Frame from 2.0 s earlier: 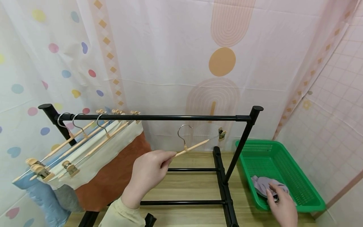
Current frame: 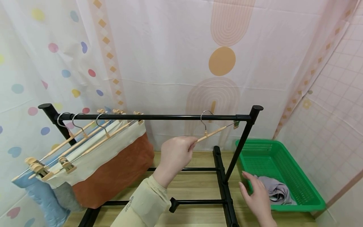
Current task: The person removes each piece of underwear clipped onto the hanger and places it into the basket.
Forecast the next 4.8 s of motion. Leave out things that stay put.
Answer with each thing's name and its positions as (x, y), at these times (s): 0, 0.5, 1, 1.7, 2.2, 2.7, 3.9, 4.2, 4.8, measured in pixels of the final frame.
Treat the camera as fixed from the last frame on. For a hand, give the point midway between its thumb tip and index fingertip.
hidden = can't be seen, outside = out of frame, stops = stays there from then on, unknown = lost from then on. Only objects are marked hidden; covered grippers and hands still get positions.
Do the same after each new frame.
left hand: (188, 142) (192, 143) (186, 143) (187, 147) (178, 156) (168, 166) (132, 160) (125, 156) (116, 151)
right hand: (232, 177) (233, 167) (232, 164) (228, 163) (223, 162) (218, 164) (209, 171) (206, 174) (201, 182)

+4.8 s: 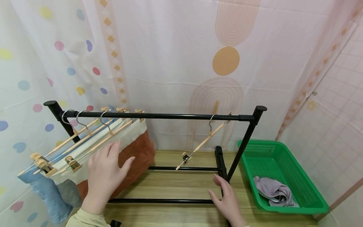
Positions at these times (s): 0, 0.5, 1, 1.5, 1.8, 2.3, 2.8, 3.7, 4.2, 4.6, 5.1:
wooden clip hanger: (110, 136) (110, 136) (111, 136) (113, 137) (116, 137) (120, 139) (135, 152) (158, 169) (166, 175) (172, 177) (177, 179)
rust underwear with cream waistband: (129, 154) (129, 154) (125, 162) (122, 164) (124, 164) (130, 164) (144, 173) (165, 184) (172, 188) (175, 190) (180, 190)
left hand: (119, 149) (109, 141) (101, 141) (97, 139) (100, 137) (105, 140) (120, 153) (144, 169) (151, 175) (157, 177) (163, 178)
right hand: (203, 181) (200, 186) (200, 183) (196, 185) (194, 184) (189, 177) (190, 177) (200, 177) (205, 175) (206, 173) (207, 172)

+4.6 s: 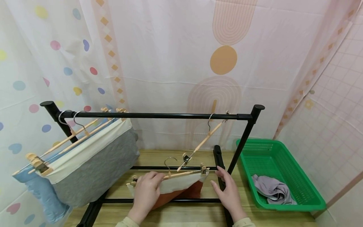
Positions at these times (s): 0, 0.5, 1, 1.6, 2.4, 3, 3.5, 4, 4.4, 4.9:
wooden clip hanger: (170, 177) (176, 179) (178, 179) (180, 180) (183, 181) (189, 181) (190, 183) (192, 184) stops
rust underwear with cream waistband: (174, 189) (178, 190) (180, 191) (182, 192) (185, 193) (190, 194) (191, 195) (191, 198) (192, 201) (192, 202)
left hand: (156, 176) (161, 178) (166, 178) (166, 179) (169, 179) (175, 180) (177, 181) stops
right hand: (205, 173) (206, 172) (204, 172) (205, 174) (207, 175) (214, 175) (215, 177) (216, 177) (216, 176) (212, 175)

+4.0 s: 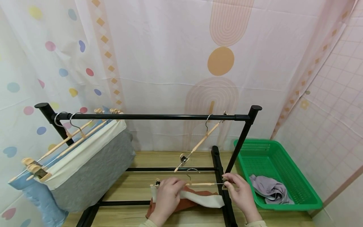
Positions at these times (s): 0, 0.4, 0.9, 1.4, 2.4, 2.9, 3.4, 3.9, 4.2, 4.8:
wooden clip hanger: (190, 185) (191, 186) (191, 186) (192, 186) (193, 187) (194, 188) (195, 189) (197, 189) (199, 189) (201, 190)
left hand: (176, 183) (177, 184) (176, 184) (176, 184) (177, 185) (177, 187) (178, 188) (182, 187) (178, 184) (167, 180)
right hand: (214, 178) (214, 177) (210, 176) (198, 182) (190, 187) (192, 188) (193, 188) (195, 188) stops

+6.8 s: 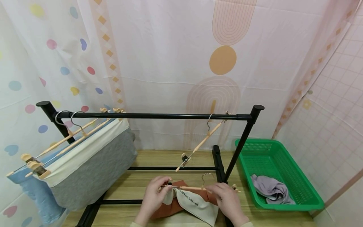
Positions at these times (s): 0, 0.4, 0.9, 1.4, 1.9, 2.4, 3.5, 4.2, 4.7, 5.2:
wooden clip hanger: (203, 189) (204, 188) (204, 188) (204, 189) (203, 189) (201, 190) (198, 191) (197, 191) (196, 191) (191, 191)
left hand: (165, 182) (166, 181) (166, 182) (166, 183) (166, 181) (173, 183) (177, 188) (175, 190) (174, 191) (170, 192)
right hand: (201, 189) (201, 188) (201, 187) (202, 189) (200, 189) (198, 189) (197, 189) (197, 190) (194, 189) (192, 188)

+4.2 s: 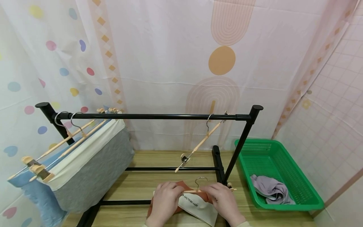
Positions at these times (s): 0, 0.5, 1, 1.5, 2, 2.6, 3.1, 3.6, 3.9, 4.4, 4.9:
wooden clip hanger: (197, 192) (195, 192) (191, 192) (182, 189) (171, 187) (168, 188) (165, 188) stops
left hand: (175, 191) (174, 191) (170, 192) (160, 191) (151, 192) (147, 194) stops
right hand: (197, 190) (194, 190) (192, 188) (193, 189) (192, 193) (189, 196) stops

